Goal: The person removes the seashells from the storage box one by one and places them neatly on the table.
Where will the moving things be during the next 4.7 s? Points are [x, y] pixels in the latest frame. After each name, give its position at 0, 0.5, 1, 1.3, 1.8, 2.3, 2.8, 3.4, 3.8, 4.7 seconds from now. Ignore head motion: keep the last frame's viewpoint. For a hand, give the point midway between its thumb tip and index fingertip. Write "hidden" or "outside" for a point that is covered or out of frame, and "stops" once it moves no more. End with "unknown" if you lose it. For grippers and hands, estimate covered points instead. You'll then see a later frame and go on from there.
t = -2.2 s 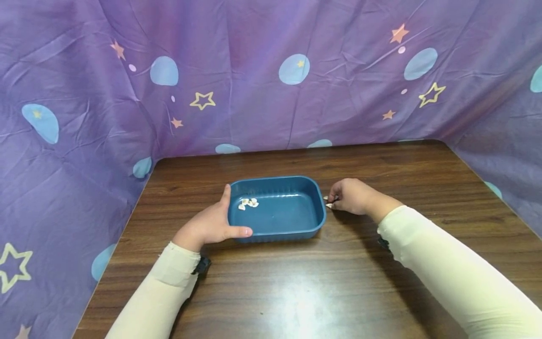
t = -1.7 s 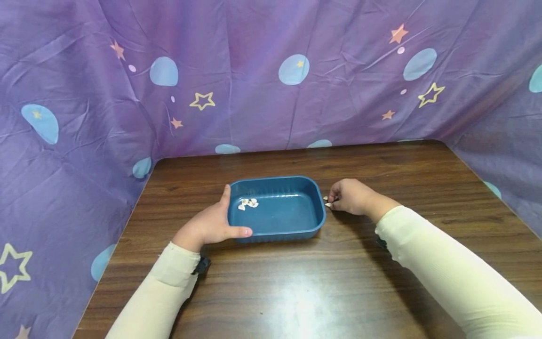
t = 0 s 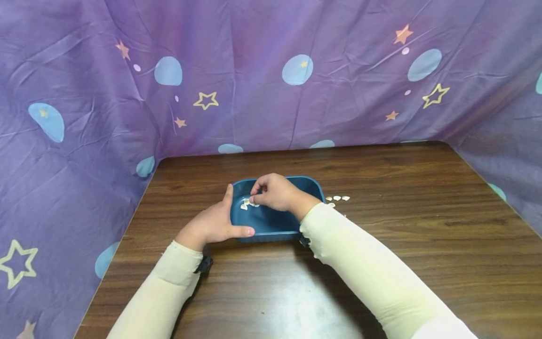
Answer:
small white seashell: [256, 205] [256, 205] [257, 206] [258, 208] [260, 211] [259, 211] [259, 210] [259, 210] [257, 207] [297, 181]
right hand: [260, 199] [260, 205] [264, 208] [266, 209] [267, 211] [267, 211] [268, 210] [269, 210] [267, 207] [307, 184]

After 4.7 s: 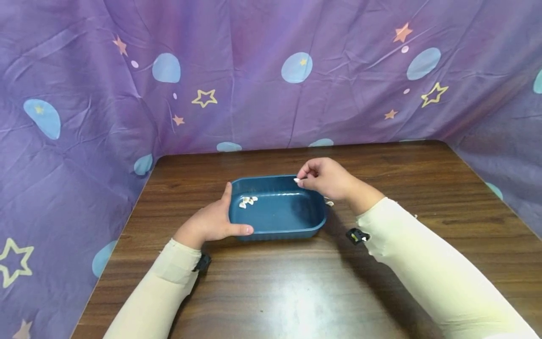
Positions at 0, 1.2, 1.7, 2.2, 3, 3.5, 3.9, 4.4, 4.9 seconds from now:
small white seashell: [296, 180] [337, 203] stops
right hand: [306, 183] [346, 204] [344, 200] [311, 186] [262, 196] [251, 203] [250, 206] [253, 210] [256, 210]

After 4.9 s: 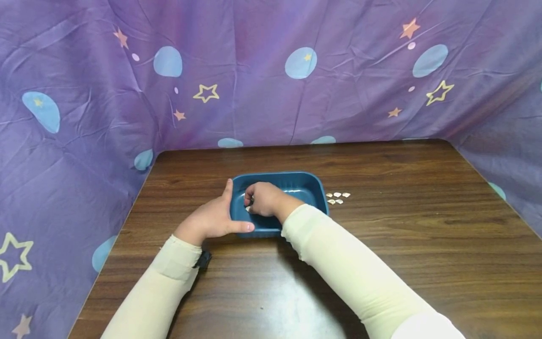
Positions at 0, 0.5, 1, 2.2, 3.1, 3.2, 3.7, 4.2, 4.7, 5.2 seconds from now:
small white seashell: [248, 208] [248, 208] [247, 206] [308, 177] [348, 201] stops
right hand: [257, 208] [257, 209] [257, 208] [316, 178] [355, 202] [354, 202] [355, 203] [349, 190] [304, 178] [266, 189]

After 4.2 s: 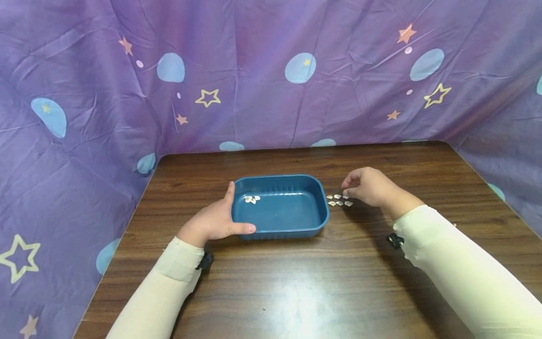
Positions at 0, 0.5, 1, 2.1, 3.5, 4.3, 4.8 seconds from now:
right hand: [349, 191] [305, 180] [267, 191] [260, 197] [269, 205] [265, 202] [272, 196]

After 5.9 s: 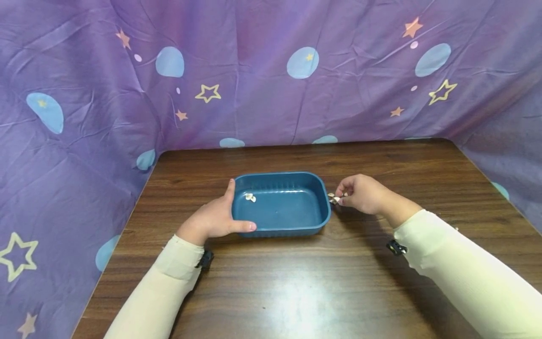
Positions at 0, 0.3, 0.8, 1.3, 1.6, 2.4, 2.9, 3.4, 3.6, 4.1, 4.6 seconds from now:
small white seashell: [337, 199] [337, 208] stops
right hand: [344, 200] [345, 209] [344, 210] [344, 209] [341, 199] [274, 196] [260, 201] [259, 200] [261, 201] [266, 204] [267, 204]

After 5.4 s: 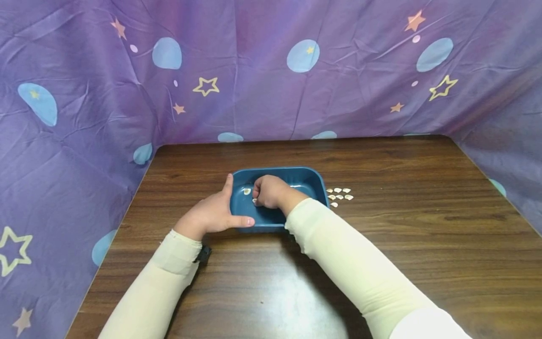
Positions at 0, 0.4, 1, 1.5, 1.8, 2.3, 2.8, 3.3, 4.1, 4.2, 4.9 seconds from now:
small white seashell: [254, 201] [255, 201] [251, 196] [272, 181] [311, 174] [343, 195] [343, 204] stops
right hand: [264, 201] [264, 200] [261, 197] [280, 184] [318, 177] [348, 196] [347, 205] [347, 202] [283, 189] [276, 190] [256, 196]

